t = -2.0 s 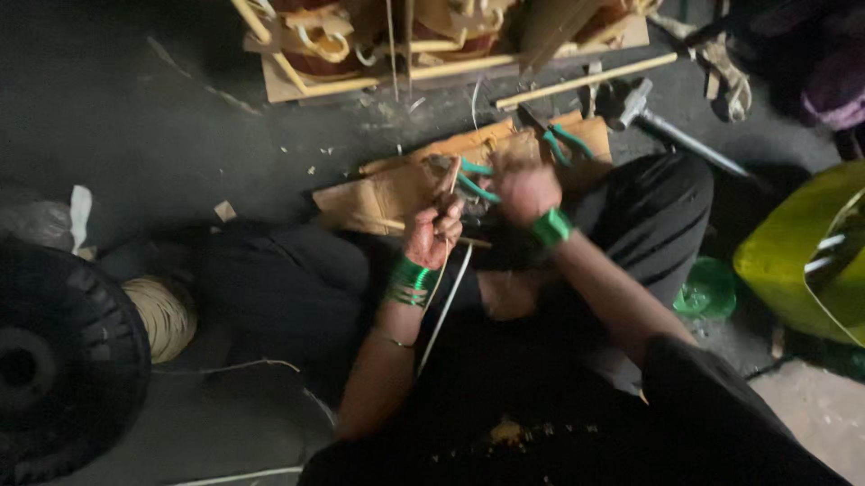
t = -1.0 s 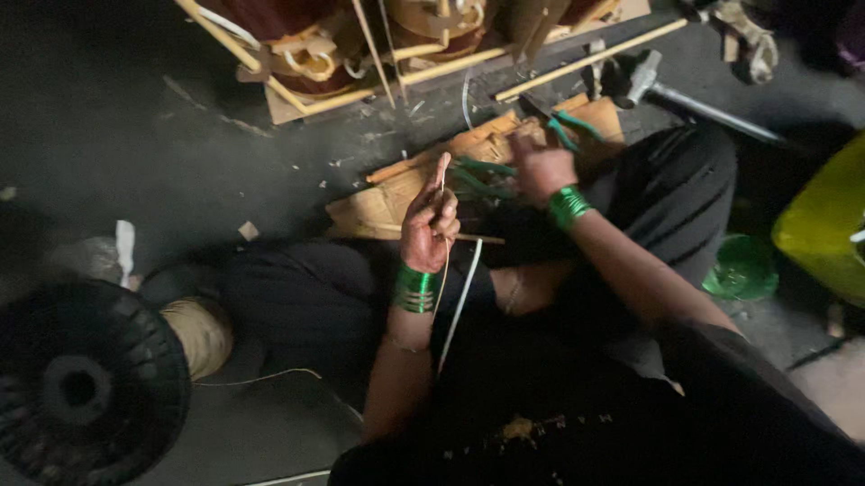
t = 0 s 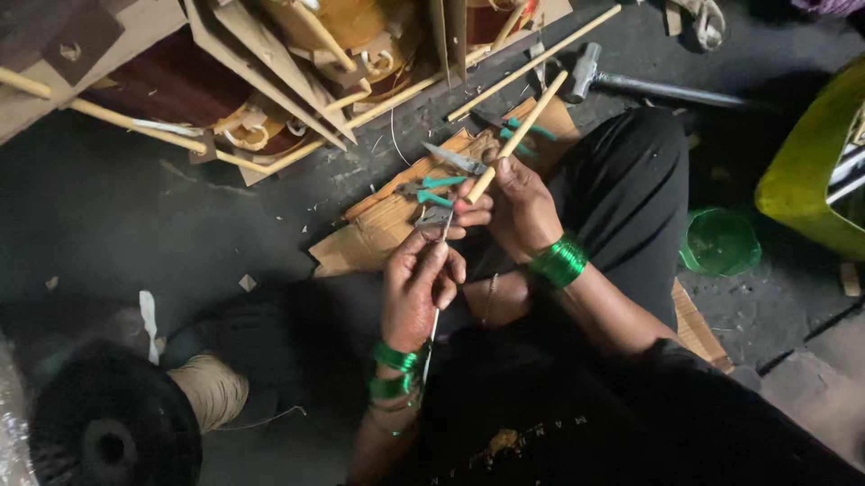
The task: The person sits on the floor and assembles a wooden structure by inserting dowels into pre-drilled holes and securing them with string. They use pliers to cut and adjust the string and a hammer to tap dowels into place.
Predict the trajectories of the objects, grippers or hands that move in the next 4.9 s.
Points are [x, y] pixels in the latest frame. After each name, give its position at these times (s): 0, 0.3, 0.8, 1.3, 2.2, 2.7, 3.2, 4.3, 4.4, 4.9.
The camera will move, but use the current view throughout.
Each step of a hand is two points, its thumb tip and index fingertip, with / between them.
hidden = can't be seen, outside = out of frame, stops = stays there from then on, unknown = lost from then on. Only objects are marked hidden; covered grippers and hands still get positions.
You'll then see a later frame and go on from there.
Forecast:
yellow tube sleeve: [518, 136] [521, 145] [538, 122] [484, 168] [532, 144] [511, 161] [484, 180] [423, 225] [407, 226] [538, 12]
long paper-covered wire: [432, 331] [463, 238] [470, 240] [458, 258] [440, 286] [397, 353] [424, 292] [343, 293] [397, 236] outside
left hand: [441, 243]/[457, 234] [459, 247]/[474, 242] [469, 249]/[481, 244] [442, 231]/[454, 223] [437, 289]/[448, 264] [429, 299]/[433, 270] [421, 304]/[431, 280] [339, 313]/[349, 264] [328, 282]/[337, 237] [431, 86]/[436, 80]
right hand: [507, 161]/[486, 165] [513, 167]/[492, 165] [512, 171]/[495, 169] [465, 236]/[454, 215] [478, 214]/[476, 208] [472, 224]/[469, 217] [453, 239]/[448, 232] [461, 236]/[446, 194] [436, 228]/[424, 205] [524, 10]/[515, 8]

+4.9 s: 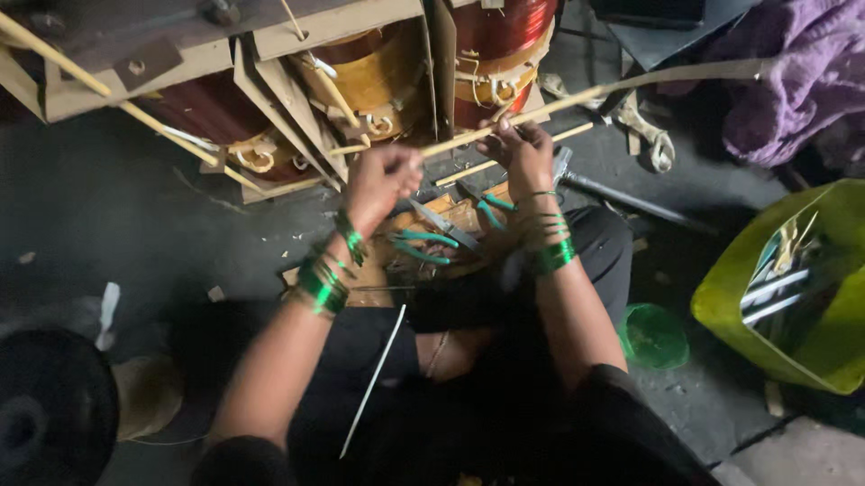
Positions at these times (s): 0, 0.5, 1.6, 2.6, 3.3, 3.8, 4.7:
yellow tube sleeve: [514, 121] [509, 123] [521, 123] [489, 209] [464, 243] [413, 251] [396, 322]
long paper-covered wire: [649, 77] [634, 85] [661, 94] [586, 144] [587, 215] [500, 289] [365, 401]
left hand: [418, 159]/[423, 155] [431, 155]/[426, 142] [451, 127]/[457, 116] [450, 237]/[452, 246] [429, 255]/[438, 259] [410, 248]/[418, 247] [358, 426]/[363, 393]
right hand: [504, 118]/[498, 115] [506, 121]/[498, 119] [498, 136]/[493, 129] [455, 238]/[459, 228] [454, 249]/[461, 245] [446, 246]/[440, 243] [393, 332]/[373, 331]

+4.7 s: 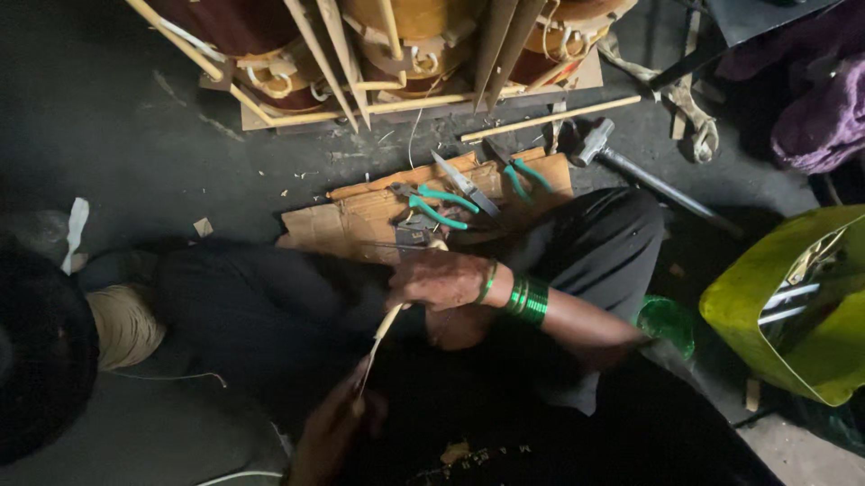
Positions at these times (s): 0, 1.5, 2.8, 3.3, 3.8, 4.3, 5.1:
yellow tube sleeve: [411, 286] [358, 185] [377, 178] [403, 197] [422, 200] [420, 198] [418, 205]
long paper-covered wire: [370, 362] [355, 344] [352, 343] [356, 352] [385, 342] [391, 338] [378, 360]
steel knife: [466, 186] [370, 257] [387, 251] [417, 208] [442, 228] [438, 228] [437, 236]
left hand: [360, 385]/[366, 351] [344, 298]/[357, 267] [359, 288]/[369, 257] [367, 298]/[388, 270] [399, 282]/[404, 286] [398, 282]/[400, 284] [399, 308]/[393, 325]
right hand: [406, 296]/[386, 293] [385, 278]/[385, 271] [395, 277]/[389, 266] [399, 225]/[396, 212] [415, 238]/[408, 228] [415, 240]/[405, 232] [404, 257]/[400, 240]

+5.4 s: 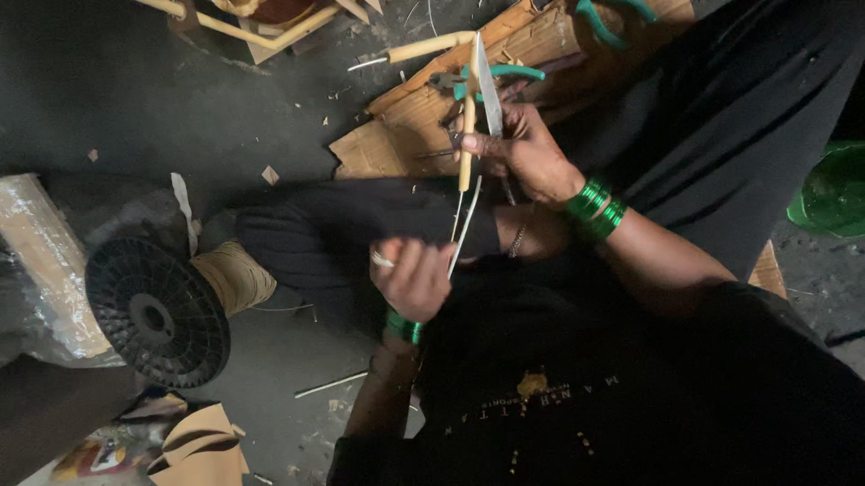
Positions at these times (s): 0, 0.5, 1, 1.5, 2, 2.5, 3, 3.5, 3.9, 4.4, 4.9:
yellow tube sleeve: [472, 74] [466, 86] [499, 75] [498, 72] [530, 71] [507, 72] [373, 164] [374, 149] [394, 151] stops
long paper-covered wire: [453, 236] [441, 272] [432, 249] [437, 260] [391, 254] [397, 251] [215, 269] outside hidden hidden hidden
steel knife: [492, 113] [487, 124] [499, 111] [493, 118] [514, 98] [491, 105] [445, 160] stops
left hand: [453, 229]/[438, 234] [454, 218]/[454, 225] [437, 215]/[436, 194] [443, 218]/[439, 215] [441, 235]/[419, 207] [371, 291]/[397, 246] [269, 269]/[257, 236] [340, 83]/[333, 79] [407, 2]/[397, 16] outside outside
right hand: [461, 145]/[454, 132] [457, 153]/[451, 134] [454, 143]/[462, 124] [450, 153]/[464, 125] [471, 118]/[472, 93] [468, 130]/[470, 125] outside outside unknown

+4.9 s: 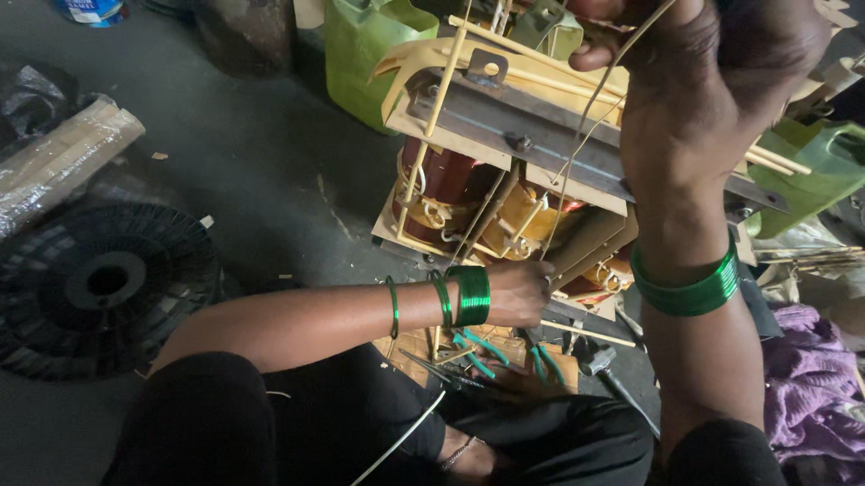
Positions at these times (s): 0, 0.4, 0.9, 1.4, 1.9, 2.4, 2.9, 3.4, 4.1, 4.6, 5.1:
yellow tube sleeve: [435, 346] [433, 347] [476, 355] [521, 364] [568, 373] [426, 375] [291, 416] [211, 439] [267, 460] [351, 457] [544, 348]
long paper-covered wire: [581, 124] [580, 129] [558, 250] [651, 335] [676, 336] [661, 349] [569, 368] [483, 382] [501, 359] [581, 303] [654, 237]
small brown cardboard square: [624, 43] [571, 150] [529, 281] [536, 347] [563, 369] [465, 365] [324, 403] [270, 449] [313, 444] [404, 433] [552, 336]
left hand: [522, 301]/[512, 301] [515, 319]/[517, 313] [455, 363]/[466, 339] [521, 356]/[521, 350] [558, 381]/[552, 392] [456, 376]/[452, 380] [314, 416]/[321, 411] [263, 445]/[268, 445] [307, 449]/[311, 441] [387, 445]/[392, 431] [559, 345]/[560, 346]
right hand: [687, 13]/[641, 20] [597, 160]/[562, 129] [530, 285]/[523, 271] [547, 355]/[541, 335] [581, 388]/[571, 358] [757, 372]/[784, 346] [689, 343]/[664, 344] [607, 316]/[626, 298] [621, 280]/[630, 258] [682, 221]/[691, 219] [789, 261]/[787, 260]

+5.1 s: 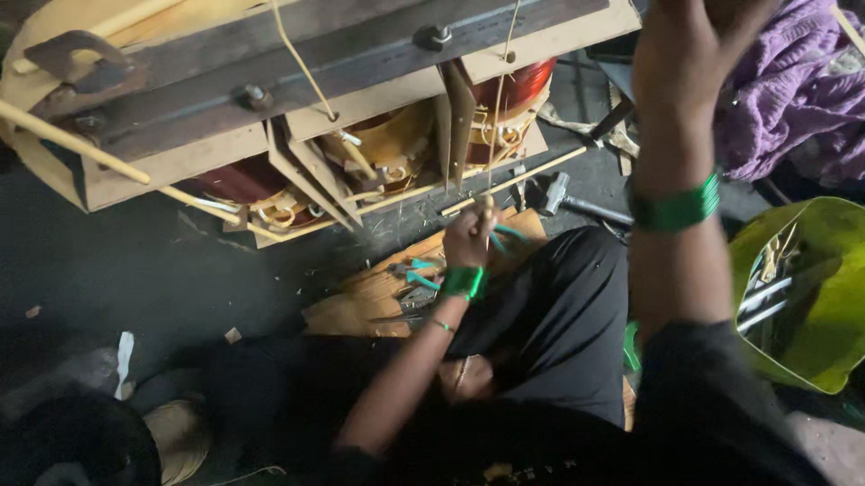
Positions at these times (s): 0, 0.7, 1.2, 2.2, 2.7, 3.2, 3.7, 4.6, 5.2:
yellow tube sleeve: [484, 229] [512, 185] [529, 152] [505, 160] [504, 161] [502, 160] [503, 163] [500, 157] [494, 152]
long paper-covered wire: [508, 47] [466, 65] [473, 95] [460, 115] hidden hidden hidden hidden hidden
small brown cardboard square: [485, 212] [491, 143] [485, 111] [464, 134] [465, 133] hidden hidden hidden hidden
left hand: [495, 218]/[498, 216] [505, 154]/[504, 147] [490, 162]/[488, 152] [445, 174]/[431, 175] [430, 195]/[425, 180] [433, 194]/[433, 185] [434, 196]/[433, 196] [427, 195]/[420, 178] [431, 188]/[431, 186]
right hand: outside [547, 155]/[534, 158] [518, 170]/[511, 154] [501, 162]/[497, 153] [502, 162]/[501, 152] [495, 161]/[485, 153] [492, 163]/[482, 162] [485, 161]/[480, 156] [484, 154]/[477, 151]

